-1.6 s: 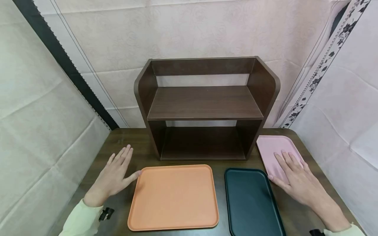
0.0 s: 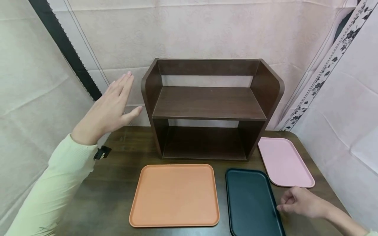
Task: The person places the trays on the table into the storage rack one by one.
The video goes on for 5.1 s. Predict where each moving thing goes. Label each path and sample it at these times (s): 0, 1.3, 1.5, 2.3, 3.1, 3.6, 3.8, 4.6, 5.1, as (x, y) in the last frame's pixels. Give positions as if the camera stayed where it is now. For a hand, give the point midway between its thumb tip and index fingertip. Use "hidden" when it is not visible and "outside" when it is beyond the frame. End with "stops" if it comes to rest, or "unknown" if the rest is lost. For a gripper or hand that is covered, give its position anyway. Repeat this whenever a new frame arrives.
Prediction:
dark green tray: (253, 203) (255, 203) (254, 203) (251, 195) (235, 183) (219, 175) (214, 172) (202, 139) (191, 108)
left hand: (136, 92) (148, 85) stops
right hand: (281, 209) (284, 217) (283, 217) (279, 209) (263, 193) (248, 186) (243, 182) (237, 150) (220, 117)

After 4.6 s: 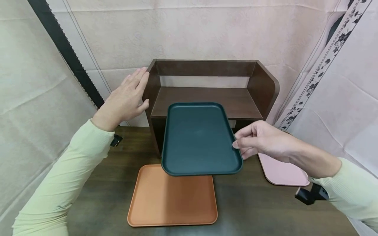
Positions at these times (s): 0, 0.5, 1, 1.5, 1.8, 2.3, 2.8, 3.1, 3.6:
dark green tray: (200, 138) (189, 108) (183, 100) (178, 100) (177, 100) stops
right hand: (234, 148) (217, 116) (206, 108) (200, 106) (198, 105) (197, 106) (198, 108) (204, 105) (224, 105)

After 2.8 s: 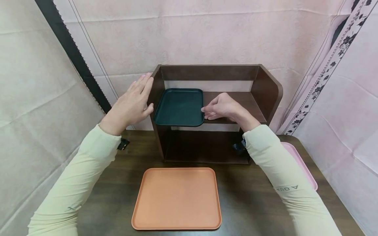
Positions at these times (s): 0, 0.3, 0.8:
right hand: (202, 112) (208, 109) (227, 109)

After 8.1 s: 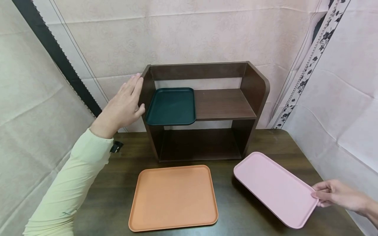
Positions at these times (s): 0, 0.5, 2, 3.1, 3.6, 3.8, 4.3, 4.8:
pink tray: (275, 187) (258, 191) (248, 143) (229, 100) stops
right hand: (311, 195) (294, 196) (292, 154) (257, 118) (251, 116) (251, 117) (253, 117) (265, 118)

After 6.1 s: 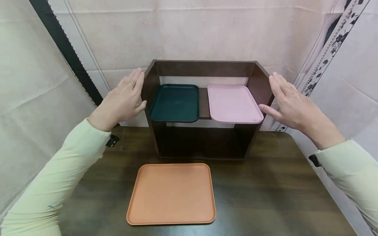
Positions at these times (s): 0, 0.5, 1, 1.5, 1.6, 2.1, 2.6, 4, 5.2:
orange tray: (172, 193) (172, 193) (172, 193) (172, 193) (172, 193) (172, 193) (173, 191) (191, 186) (199, 151)
left hand: (143, 87) (126, 110) (119, 153) (120, 199) (120, 206) (127, 221) (127, 219) (149, 206) (165, 164)

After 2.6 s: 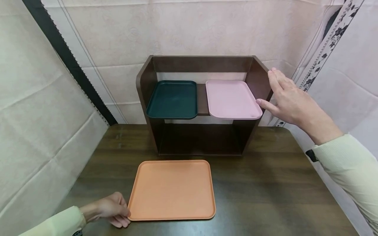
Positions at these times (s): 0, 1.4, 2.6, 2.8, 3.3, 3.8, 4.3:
orange tray: (172, 189) (190, 183) (198, 148) (201, 145) (201, 139) stops
left hand: (126, 217) (149, 204) (164, 161) (167, 157) (170, 150) (167, 151) unknown

